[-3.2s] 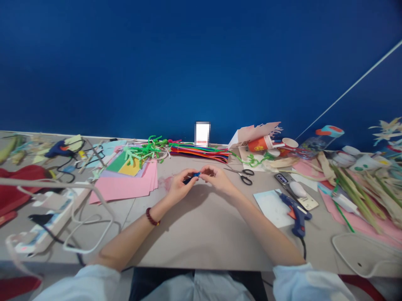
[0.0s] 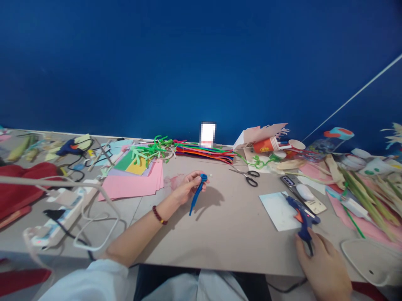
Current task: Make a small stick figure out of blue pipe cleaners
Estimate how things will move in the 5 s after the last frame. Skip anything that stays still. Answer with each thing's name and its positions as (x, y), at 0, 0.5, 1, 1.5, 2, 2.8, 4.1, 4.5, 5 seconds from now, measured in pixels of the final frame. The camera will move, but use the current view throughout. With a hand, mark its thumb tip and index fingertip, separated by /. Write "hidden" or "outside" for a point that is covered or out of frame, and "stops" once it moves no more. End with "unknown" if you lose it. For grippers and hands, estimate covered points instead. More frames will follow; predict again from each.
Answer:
blue pipe cleaner figure: (199, 187) (198, 184) (199, 176) (199, 177) (198, 174) (198, 176) (198, 183) (201, 175) (201, 181)
left hand: (201, 178)/(203, 176) (202, 175)/(202, 172) (203, 178)/(201, 174) (203, 179)/(201, 173) (201, 177)/(202, 171) (202, 178)/(203, 173) (204, 180)/(206, 176) (203, 178)/(204, 180) (204, 179)/(203, 185)
right hand: (299, 237)/(306, 228) (232, 181)/(229, 178) (207, 177)/(203, 174) (204, 177)/(201, 174) (207, 173)/(202, 169) (205, 176)/(203, 173) (207, 178)/(205, 176) (206, 176)/(204, 173) (208, 179)/(204, 178)

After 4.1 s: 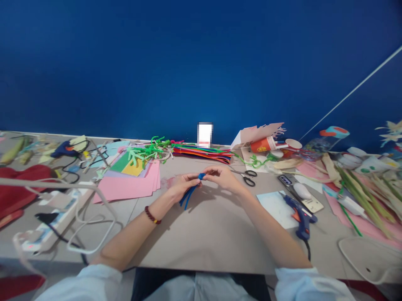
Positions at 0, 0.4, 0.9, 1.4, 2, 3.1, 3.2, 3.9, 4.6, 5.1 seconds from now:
blue pipe cleaner figure: (195, 184) (198, 176) (198, 181) (198, 182) (199, 180) (198, 184) (198, 184) (200, 178) stops
left hand: (201, 180)/(203, 176) (200, 178)/(201, 180) (201, 179)/(200, 186) (201, 180)/(200, 187) (202, 179)/(202, 184) (201, 182)/(196, 190) (201, 183)/(193, 190) (203, 180)/(201, 187) stops
right hand: (204, 178)/(202, 176) (203, 176)/(201, 174) (205, 179)/(201, 178) (205, 178)/(202, 179) (205, 177)/(203, 178) (204, 180)/(201, 179) (204, 181)/(200, 179) (204, 177)/(201, 176) (206, 170)/(203, 172) (206, 175)/(202, 173)

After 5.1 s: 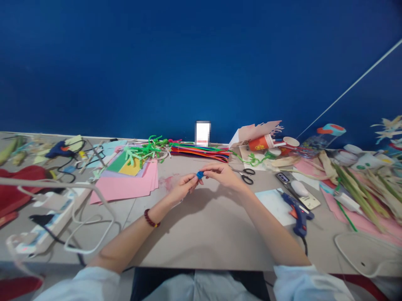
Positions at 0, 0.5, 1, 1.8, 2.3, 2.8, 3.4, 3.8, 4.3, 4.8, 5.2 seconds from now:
blue pipe cleaner figure: (199, 176) (196, 181) (195, 181) (191, 183) (196, 175) (195, 174) (192, 184) (192, 185) stops

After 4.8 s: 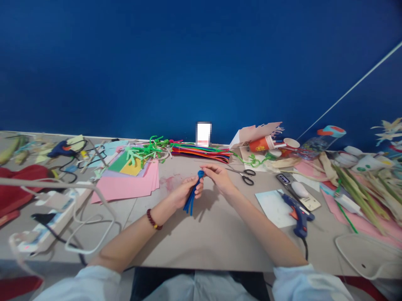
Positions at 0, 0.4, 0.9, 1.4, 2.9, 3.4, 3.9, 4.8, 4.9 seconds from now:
blue pipe cleaner figure: (195, 186) (195, 187) (194, 182) (194, 182) (193, 182) (194, 184) (194, 182) (197, 173) (198, 174)
left hand: (201, 177)/(202, 183) (200, 178)/(203, 184) (199, 175)/(199, 182) (197, 174)/(199, 180) (199, 174)/(197, 184) (196, 176)/(201, 178) (199, 176)/(202, 177) (199, 175)/(196, 171) (199, 177)/(196, 167)
right hand: (204, 170)/(201, 168) (202, 174)/(199, 172) (201, 176)/(200, 173) (199, 176)/(197, 174) (202, 171)/(201, 171) (208, 165)/(203, 169) (204, 171)/(199, 170) (199, 177)/(198, 170) (200, 177)/(199, 169)

